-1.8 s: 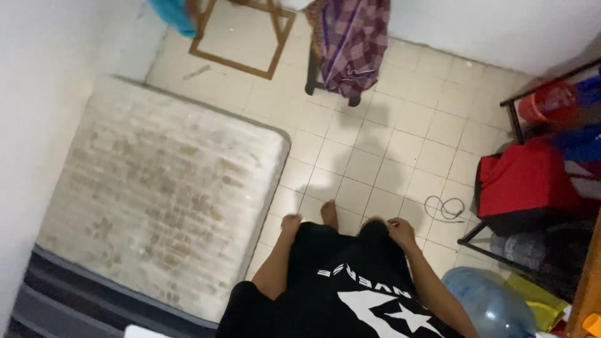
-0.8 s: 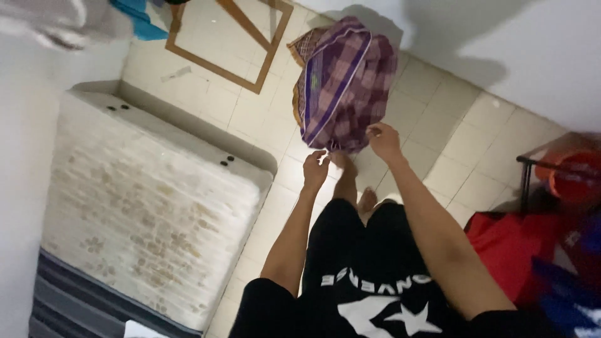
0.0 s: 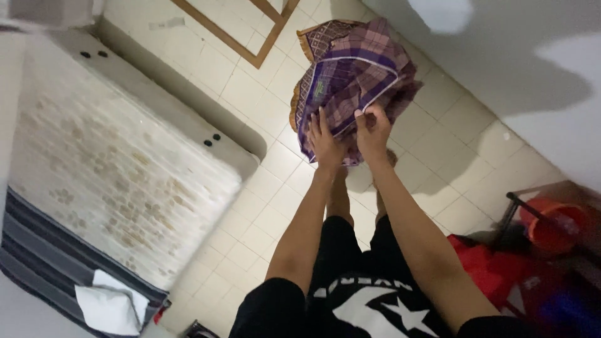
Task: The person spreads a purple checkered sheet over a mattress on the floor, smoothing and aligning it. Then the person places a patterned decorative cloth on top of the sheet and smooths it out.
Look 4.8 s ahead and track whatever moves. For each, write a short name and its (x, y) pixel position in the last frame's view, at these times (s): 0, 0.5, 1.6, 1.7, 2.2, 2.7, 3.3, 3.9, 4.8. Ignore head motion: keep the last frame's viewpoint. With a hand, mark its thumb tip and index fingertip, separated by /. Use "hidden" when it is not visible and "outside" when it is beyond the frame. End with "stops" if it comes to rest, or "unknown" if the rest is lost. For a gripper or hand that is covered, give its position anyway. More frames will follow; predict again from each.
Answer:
purple checkered sheet: (357, 86) (359, 137) (290, 274) (280, 257) (247, 192) (256, 267) (225, 297) (212, 313) (206, 278)
left hand: (353, 137)/(321, 109) (386, 189)/(364, 176) (252, 307)/(233, 284) (228, 293)/(227, 281) (194, 326)/(181, 317) outside/(183, 333) outside outside outside
right hand: (360, 109)/(363, 117) (406, 170)/(432, 127) outside outside (272, 291)/(275, 277) (251, 333)/(237, 316) outside outside (146, 307)/(149, 305)

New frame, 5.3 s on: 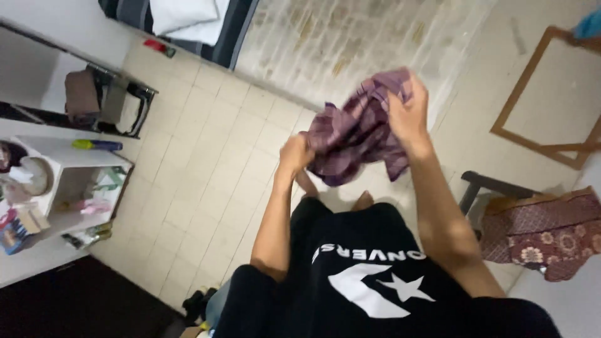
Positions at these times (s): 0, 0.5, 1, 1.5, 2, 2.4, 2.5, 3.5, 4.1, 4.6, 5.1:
purple checkered sheet: (357, 130) (301, 72) (296, 47) outside outside (343, 50) (342, 48) (358, 38) (366, 35) (374, 24) (383, 6)
left hand: (316, 148)/(310, 147) (284, 91)/(282, 99) (257, 50)/(274, 42) outside (295, 91)/(295, 85) (309, 125)/(307, 125) (311, 131)/(309, 131) (402, 102)/(396, 100) (418, 83)/(414, 97) (445, 73)/(444, 72) (460, 31)/(472, 54)
right hand: (383, 86)/(380, 76) (311, 24)/(292, 5) (304, 30)/outside outside (366, 22)/(375, 16) (392, 95)/(394, 93) (392, 90)/(393, 83) (427, 94)/(430, 84) (425, 65)/(432, 64) (443, 18)/(437, 45) (472, 5)/(472, 2)

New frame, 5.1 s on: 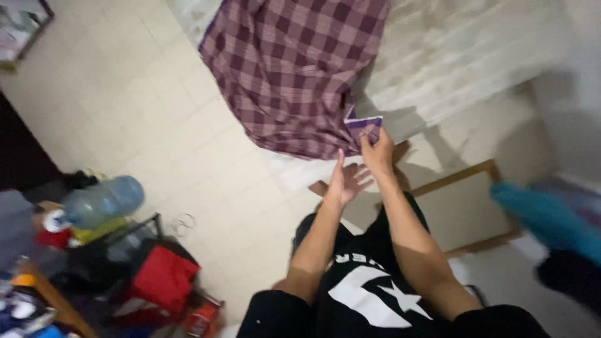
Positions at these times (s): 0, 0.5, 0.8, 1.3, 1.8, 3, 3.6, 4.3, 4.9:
purple checkered sheet: (296, 66) (303, 63) (308, 70) (294, 67) (304, 54) (335, 38) stops
left hand: (340, 148)/(356, 165) (382, 144)/(380, 144) (382, 164)/(372, 168) (375, 50)/(352, 42) outside (354, 153)/(354, 148) (289, 247)/(292, 246) (188, 245)/(191, 241) (153, 166)/(158, 166)
right hand: (362, 135)/(367, 131) (371, 124)/(375, 128) (398, 98)/(404, 94) (368, 31)/(377, 33) unknown

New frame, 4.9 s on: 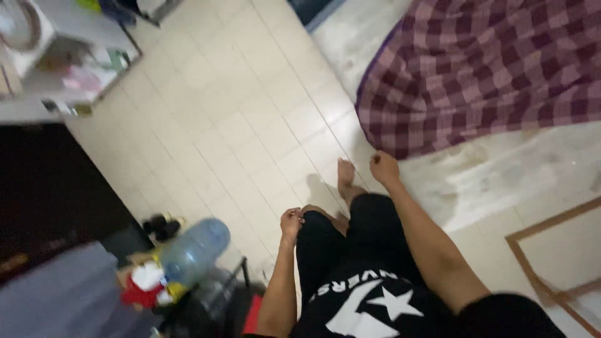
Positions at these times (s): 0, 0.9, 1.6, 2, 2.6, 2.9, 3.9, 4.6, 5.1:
purple checkered sheet: (488, 68) (456, 93) (447, 98) (439, 84) (414, 68) (413, 81) (378, 97) (396, 129) (413, 93)
left hand: (298, 209)/(300, 208) (368, 33)/(367, 36) (359, 22)/(357, 29) (338, 18)/(332, 28) (292, 37)/(286, 37) (322, 84)/(320, 84) (363, 155)/(361, 155) (394, 185)/(394, 186) (381, 209)/(384, 211)
right hand: (373, 158)/(372, 158) (395, 44)/(400, 41) (377, 109)/(376, 113) (365, 56)/(373, 34) outside (359, 69)/(364, 63) (401, 155)/(413, 163) (440, 178)/(438, 180) (423, 211)/(423, 207)

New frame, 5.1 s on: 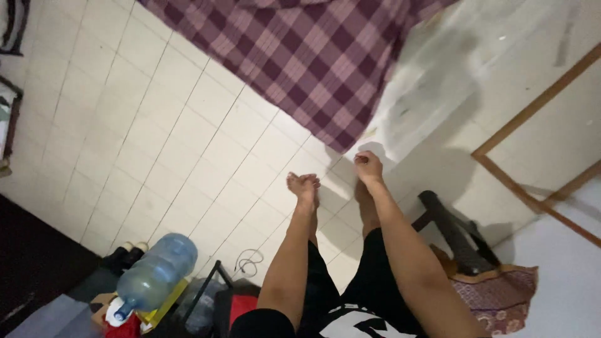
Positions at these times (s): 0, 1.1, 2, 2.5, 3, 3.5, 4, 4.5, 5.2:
purple checkered sheet: (315, 52) (315, 52) (318, 4) outside (344, 5) outside outside outside outside
left hand: (310, 174)/(315, 175) (408, 139)/(405, 138) outside outside outside outside outside outside (489, 11)/(485, 11)
right hand: (357, 160)/(357, 155) (482, 94)/(476, 94) outside outside outside outside outside outside outside

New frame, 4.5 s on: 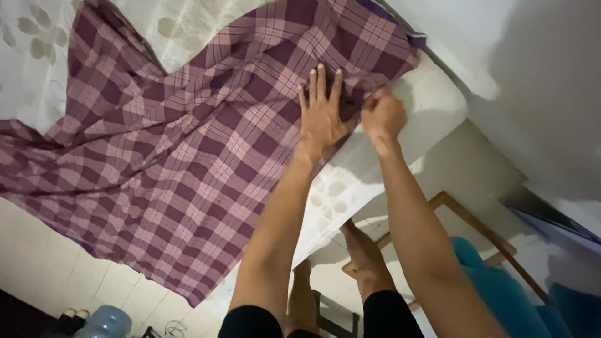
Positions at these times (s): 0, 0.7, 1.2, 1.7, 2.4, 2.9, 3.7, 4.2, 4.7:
purple checkered sheet: (193, 150) (222, 147) (227, 118) (227, 118) (227, 118) (227, 118) (227, 118) (97, 190) (114, 194)
left hand: (356, 122)/(340, 73) (297, 209)/(296, 206) (266, 304)/(269, 296) outside outside outside (11, 235)/(22, 225) (14, 184)/(23, 185) (30, 189)/(30, 195)
right hand: (370, 95)/(375, 100) (340, 163)/(344, 166) (284, 263)/(291, 259) (267, 333)/(270, 323) outside outside (39, 276)/(51, 268) (82, 213)/(101, 223) (91, 220)/(94, 222)

